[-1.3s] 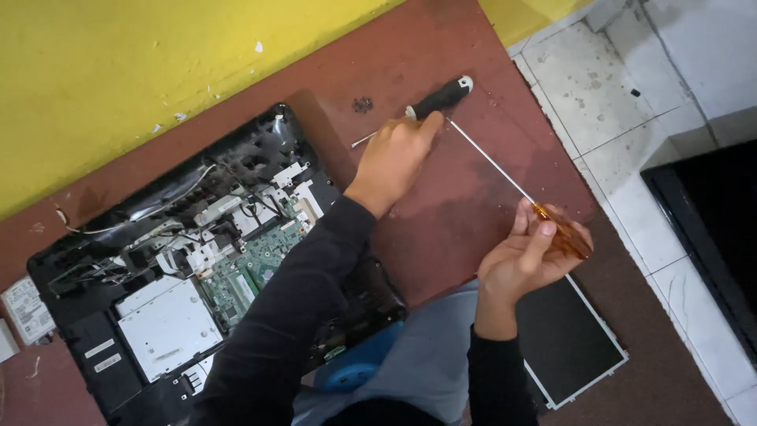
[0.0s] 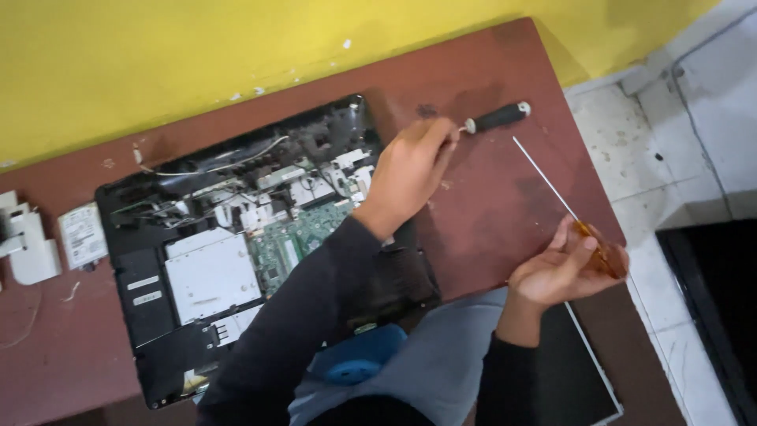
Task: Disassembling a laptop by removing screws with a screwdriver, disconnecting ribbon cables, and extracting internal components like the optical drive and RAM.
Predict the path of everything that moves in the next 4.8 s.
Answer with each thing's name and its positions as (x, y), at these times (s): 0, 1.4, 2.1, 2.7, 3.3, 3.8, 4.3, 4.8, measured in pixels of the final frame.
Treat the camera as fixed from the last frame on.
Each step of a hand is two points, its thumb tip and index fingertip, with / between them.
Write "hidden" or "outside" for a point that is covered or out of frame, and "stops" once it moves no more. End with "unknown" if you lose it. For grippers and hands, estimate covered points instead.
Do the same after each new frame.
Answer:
orange-handled screwdriver: (576, 220) (416, 249) stops
black-handled screwdriver: (479, 122) (479, 122) (479, 122) (479, 122) (485, 122) (504, 95) (222, 223) (209, 268)
opened black laptop chassis: (267, 248) (282, 235) (286, 227) (285, 246) (280, 246) (291, 241) (281, 235) (273, 231)
left hand: (446, 144)/(447, 145) (126, 316)/(119, 281) (155, 307)/(128, 271) (146, 309)/(126, 274) (146, 312)/(120, 276) (140, 312)/(113, 274) stops
right hand: (591, 237)/(611, 250) (362, 253)/(364, 238) (229, 294)/(228, 248) (351, 217)/(357, 191) (509, 136)/(487, 109) (508, 124)/(507, 116) (241, 232)/(236, 195) (238, 290)/(203, 277)

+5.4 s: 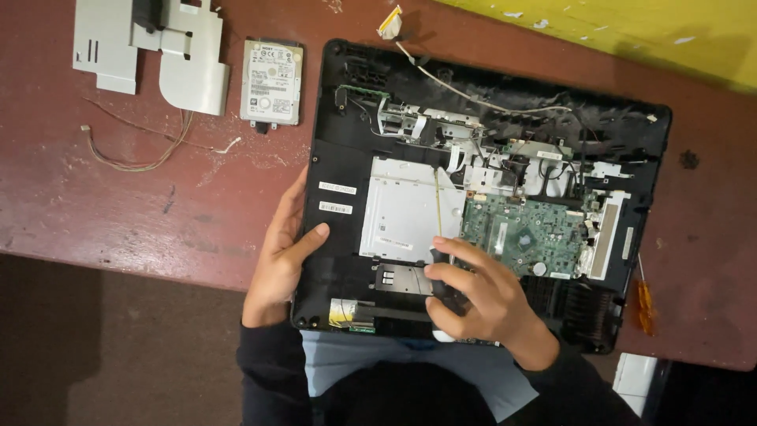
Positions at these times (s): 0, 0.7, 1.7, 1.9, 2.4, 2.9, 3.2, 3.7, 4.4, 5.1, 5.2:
black-handled screwdriver: (441, 260) (450, 249) (481, 180) (455, 259) (440, 296) (381, 261) (372, 263) (371, 260) (384, 143) (399, 337) (427, 326)
opened black laptop chassis: (479, 199) (481, 210) (474, 223) (476, 219) (471, 218) (458, 214) (459, 212) (462, 218) (464, 226) (470, 222) (473, 224)
left hand: (324, 224)/(307, 169) (323, 228)/(307, 167) (322, 231)/(309, 171) (319, 229)/(304, 169) stops
right hand: (433, 281)/(427, 299) (444, 272)/(442, 273) (475, 187)/(480, 152) (446, 270)/(449, 264) (434, 312)/(435, 340) (388, 277)/(379, 274) (373, 275)/(364, 296) (379, 276)/(365, 292) (391, 144)/(386, 113) (393, 344)/(404, 355) (437, 321)/(491, 303)

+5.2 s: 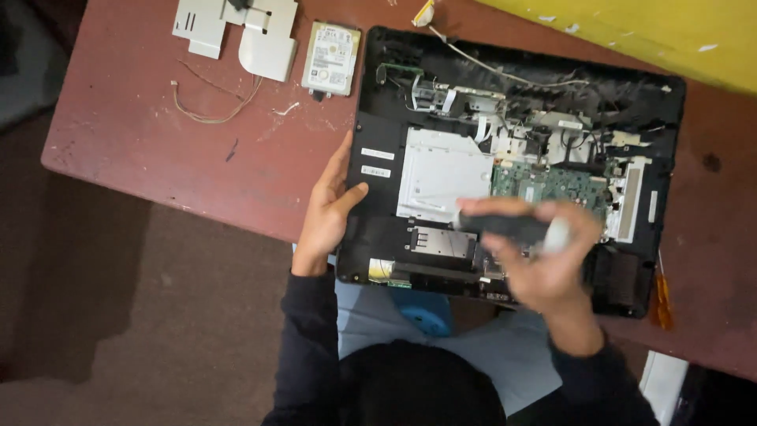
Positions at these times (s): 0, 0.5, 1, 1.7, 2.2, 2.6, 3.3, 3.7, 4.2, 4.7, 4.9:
black-handled screwdriver: (479, 222) (463, 143) (432, 140) (476, 240) (526, 169) (500, 148) (506, 276) (724, 301) outside outside outside
opened black laptop chassis: (509, 174) (511, 175) (511, 172) (509, 174) (513, 174) (517, 170) (515, 168) (514, 180) (492, 185) (472, 182) (466, 180)
right hand: (483, 237)/(535, 207) (469, 136)/(484, 60) (432, 129)/(426, 75) (476, 268)/(465, 237) (539, 169)/(569, 93) (504, 135)/(514, 71) (496, 310)/(526, 294) (715, 331)/outside (743, 336)/outside outside outside

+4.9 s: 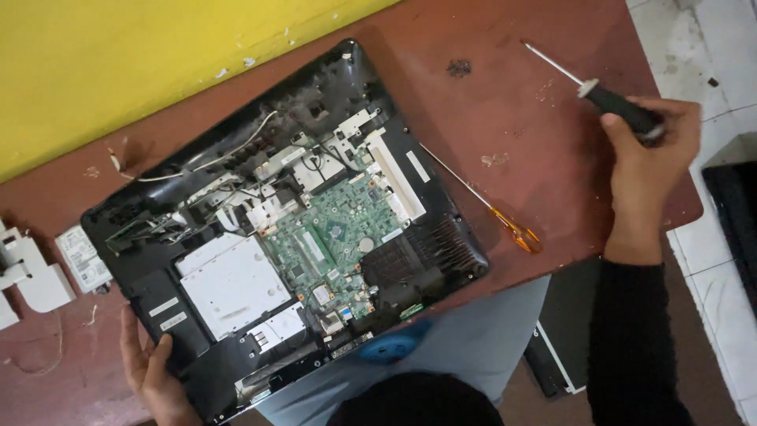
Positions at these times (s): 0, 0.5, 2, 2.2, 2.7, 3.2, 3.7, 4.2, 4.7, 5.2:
black-handled screwdriver: (596, 93) (580, 102) (531, 118) stops
silver optical drive: (233, 285) (233, 285) (235, 274) (235, 274) (239, 271) (232, 275) (233, 275) (226, 271) (226, 278) (216, 283)
opened black laptop chassis: (289, 235) (302, 223) (298, 218) (298, 220) (295, 218) stops
left hand: (168, 337)/(126, 307) (172, 334)/(131, 306) (167, 332)/(126, 307) (164, 331)/(123, 308) (164, 332)/(120, 311) (159, 335)/(110, 316) (155, 336)/(107, 321) (138, 338)/(108, 317) (151, 339)/(122, 319) (144, 341)/(104, 326)
right hand: (610, 118)/(643, 103) (600, 127)/(606, 119) (258, 311)/(246, 263) (260, 310)/(247, 261) (267, 291)/(249, 261) (256, 301)/(238, 269) (254, 310)/(234, 278) (246, 303)/(219, 270) (234, 308)/(212, 281) (247, 316)/(211, 292)

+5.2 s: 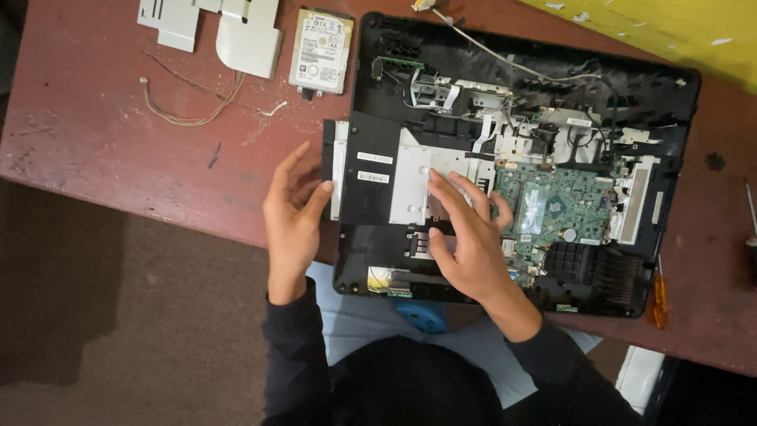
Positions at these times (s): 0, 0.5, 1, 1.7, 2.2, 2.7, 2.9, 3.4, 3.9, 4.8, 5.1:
silver optical drive: (390, 176) (293, 179) (213, 176) (158, 141) (156, 145) (152, 134) stops
left hand: (327, 184)/(303, 142) (250, 207)/(219, 182) (174, 235)/(139, 241) (120, 204)/(96, 208) (165, 203)/(104, 194) (274, 217)/(257, 186) (327, 205)/(315, 177) (356, 192)/(353, 164) (357, 188)/(356, 165) (353, 191)/(346, 165) (403, 215)/(400, 187)
right hand: (431, 229)/(429, 188) (424, 233)/(426, 186) (416, 236)/(418, 189) (415, 240)/(416, 197) (414, 237)/(418, 198) (489, 252)/(487, 224) (550, 282)/(547, 258) (528, 310)/(537, 286) (528, 309)/(538, 285) (535, 321)/(559, 290) (670, 346)/(683, 336)

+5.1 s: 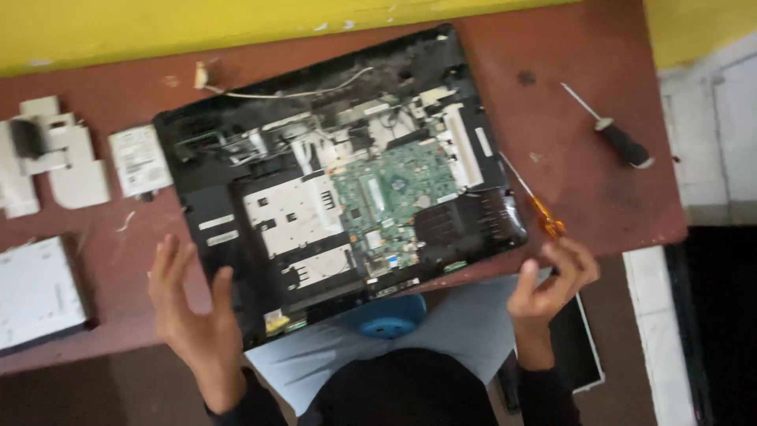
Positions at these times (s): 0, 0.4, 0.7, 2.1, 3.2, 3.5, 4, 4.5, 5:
left hand: (223, 266)/(191, 249) (366, 270)/(355, 241) (358, 260)/(354, 248) (349, 250)/(348, 243) (361, 253)/(353, 254) (363, 251)/(351, 250) (353, 251)/(351, 251) (349, 252)/(348, 251) (338, 245)/(324, 226)
right hand: (532, 262)/(546, 247) (546, 227)/(571, 215) (542, 222)/(556, 217) (536, 218)/(560, 206) (373, 231)/(367, 228) (369, 228)/(371, 226) (375, 223)/(376, 224) (375, 228)/(371, 218) (390, 212)/(375, 197)

